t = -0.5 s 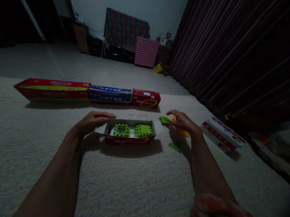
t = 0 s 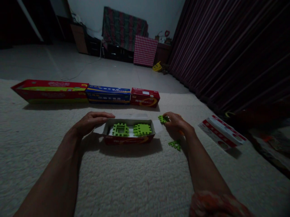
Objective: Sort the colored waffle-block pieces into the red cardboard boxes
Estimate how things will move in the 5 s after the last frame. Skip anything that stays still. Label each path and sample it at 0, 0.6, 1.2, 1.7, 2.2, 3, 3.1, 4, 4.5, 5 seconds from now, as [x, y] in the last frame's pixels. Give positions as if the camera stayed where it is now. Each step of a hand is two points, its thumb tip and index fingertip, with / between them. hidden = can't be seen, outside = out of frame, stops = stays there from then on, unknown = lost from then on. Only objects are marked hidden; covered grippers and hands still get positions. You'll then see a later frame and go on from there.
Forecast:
green window-grid waffle piece: [164, 119] [135, 120] [120, 127] stops
green lattice waffle piece: hidden hidden [162, 119] [162, 119] [155, 122] [143, 127] stops
green round waffle piece: hidden hidden hidden hidden hidden hidden hidden [162, 118] [142, 113] [143, 121]
right hand: [167, 122]/[163, 119] [136, 128]/[133, 119] [124, 127]/[121, 117] [168, 118]/[164, 113] unknown

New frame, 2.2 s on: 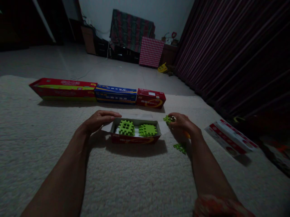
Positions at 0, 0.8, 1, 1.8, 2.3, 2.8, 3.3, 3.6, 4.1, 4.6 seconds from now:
green lattice waffle piece: [161, 123] [148, 128] [146, 129] [146, 129] [146, 129] [146, 129] [146, 129] hidden hidden hidden
green round waffle piece: hidden hidden hidden [167, 120] [148, 114] [149, 122] [150, 130] [145, 129] [146, 129] [143, 129]

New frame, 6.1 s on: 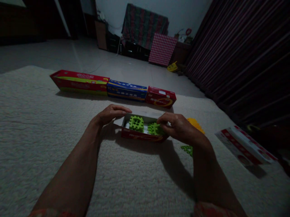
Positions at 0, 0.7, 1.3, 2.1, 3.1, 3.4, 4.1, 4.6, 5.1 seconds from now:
green triangular waffle piece: [188, 149] [188, 149] [192, 151] [181, 146] [158, 126] [159, 126] [160, 129] stops
left hand: [127, 114]/[130, 113] [127, 114]/[130, 113] [127, 114]/[130, 112] [127, 114]/[130, 112] [127, 114]/[130, 112] [127, 114]/[130, 112] [120, 109]/[120, 101] [130, 115]/[125, 100] [130, 117]/[132, 111]
right hand: [164, 125]/[158, 125] [166, 124]/[161, 127] [196, 157]/[189, 147] [183, 150]/[177, 141] [162, 129]/[160, 122] [164, 129]/[160, 122] [180, 121]/[177, 118] [166, 122]/[169, 114] [171, 124]/[173, 113]

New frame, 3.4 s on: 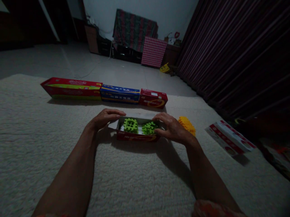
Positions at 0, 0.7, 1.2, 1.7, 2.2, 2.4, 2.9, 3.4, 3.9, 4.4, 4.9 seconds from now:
left hand: [121, 117]/[124, 115] [114, 113]/[113, 105] [124, 118]/[119, 104] [124, 120]/[126, 114] [116, 124]/[122, 114] [120, 129]/[125, 118] [121, 124]/[125, 120] [121, 125]/[124, 120] [122, 127]/[122, 128] [123, 130]/[127, 126] [114, 116]/[116, 113]
right hand: [156, 129]/[153, 122] [171, 120]/[169, 118] [158, 122]/[161, 114] [162, 124]/[164, 113] [159, 125]/[157, 125] [158, 126]/[156, 124] [155, 129]/[154, 124] [155, 130]/[154, 124] [155, 130]/[156, 131] [154, 131]/[147, 129] [141, 138]/[141, 131]

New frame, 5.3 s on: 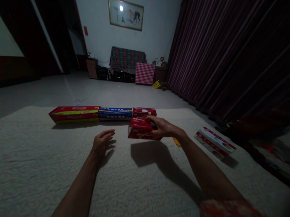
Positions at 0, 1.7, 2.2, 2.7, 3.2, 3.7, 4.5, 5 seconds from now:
dark red cardboard box: [143, 128] [167, 116] stops
white and red cardboard box: [215, 143] [219, 142] [209, 142] [126, 191] [129, 199] [127, 203] [130, 211] [131, 202]
right hand: [150, 132]/[144, 123] [199, 137]/[206, 126] [189, 140]/[189, 122] [129, 182]/[120, 156] [147, 172]/[142, 160] [145, 177]/[140, 164] [145, 171]/[140, 161] [142, 166]/[143, 151]

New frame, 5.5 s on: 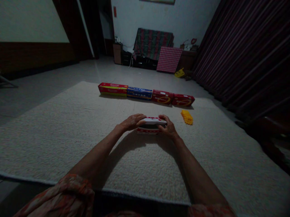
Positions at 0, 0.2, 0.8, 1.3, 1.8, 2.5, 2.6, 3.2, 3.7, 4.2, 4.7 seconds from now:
white and red cardboard box: [151, 125] [150, 125] [150, 120] [150, 117] [151, 118] [149, 118] [149, 118] [150, 117] [150, 118] [152, 114] [153, 113]
left hand: [145, 122]/[147, 118] [143, 113]/[144, 111] [141, 104]/[139, 110] [143, 101]/[140, 107] [142, 106]/[143, 101] [147, 113]/[148, 108] [146, 115]/[148, 108] [135, 110]/[142, 108] [140, 111]/[142, 110] [142, 108]/[144, 108] [145, 106]/[149, 105]
right hand: [157, 125]/[158, 116] [159, 122]/[159, 116] [163, 108]/[160, 111] [162, 105]/[160, 110] [160, 108]/[161, 106] [154, 117]/[154, 110] [157, 116]/[155, 110] [164, 116]/[160, 113] [161, 117]/[160, 114] [164, 111]/[161, 109] [165, 111]/[163, 108]

